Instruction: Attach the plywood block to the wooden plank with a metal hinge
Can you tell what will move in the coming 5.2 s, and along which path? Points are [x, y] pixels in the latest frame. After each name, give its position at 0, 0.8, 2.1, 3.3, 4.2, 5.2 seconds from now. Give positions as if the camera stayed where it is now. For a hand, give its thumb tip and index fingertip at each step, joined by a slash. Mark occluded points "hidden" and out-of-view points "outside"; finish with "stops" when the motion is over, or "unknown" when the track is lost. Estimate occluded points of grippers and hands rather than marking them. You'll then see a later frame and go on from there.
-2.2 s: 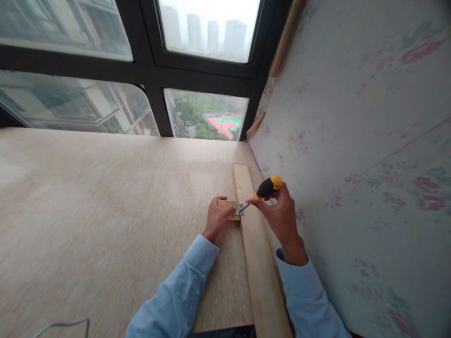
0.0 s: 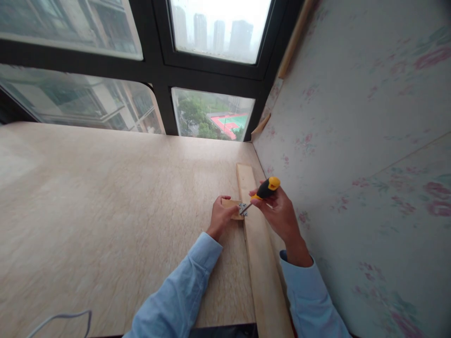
yellow and black screwdriver: [262, 192] [267, 207] [268, 215] stops
small plywood block with metal hinge: [234, 210] [233, 210] [232, 210] [235, 218] [257, 216] [234, 217]
left hand: [241, 207]/[231, 198] [240, 207]/[229, 197] [235, 205]/[226, 198] [232, 225]/[228, 198] [258, 223]/[256, 191] [229, 218]/[223, 198]
right hand: [253, 199]/[261, 184] [268, 213]/[267, 214] [243, 214]/[243, 204] [265, 270]/[267, 249] [269, 271]/[267, 254] [268, 271]/[266, 256]

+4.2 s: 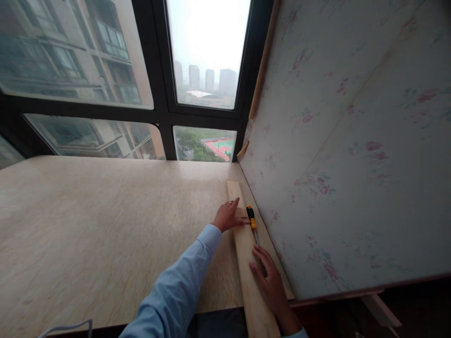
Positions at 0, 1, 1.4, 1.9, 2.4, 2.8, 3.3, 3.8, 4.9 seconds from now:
small plywood block with metal hinge: [239, 215] [222, 218] [217, 216] stops
left hand: [244, 225]/[241, 200] [220, 224]/[216, 208] [219, 228]/[214, 212] [216, 227]/[213, 212] [210, 235]/[210, 221] [203, 248]/[204, 231] [192, 254]/[194, 239] [189, 251]/[192, 240] [167, 253]/[167, 254]
right hand: [253, 263]/[252, 250] [253, 264]/[252, 252] [244, 276]/[252, 249] [243, 267]/[251, 245] [244, 252]/[251, 238] [241, 248]/[249, 235] [242, 266]/[243, 245] [224, 282]/[225, 260] [179, 254]/[181, 261]

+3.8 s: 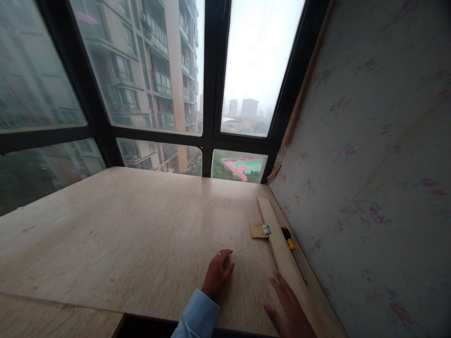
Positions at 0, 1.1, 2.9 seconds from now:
left hand: [231, 263]/[233, 253] [213, 260]/[213, 261] [222, 260]/[213, 271]
right hand: [268, 302]/[266, 279] [224, 262]/[224, 271] [277, 260]/[287, 250]

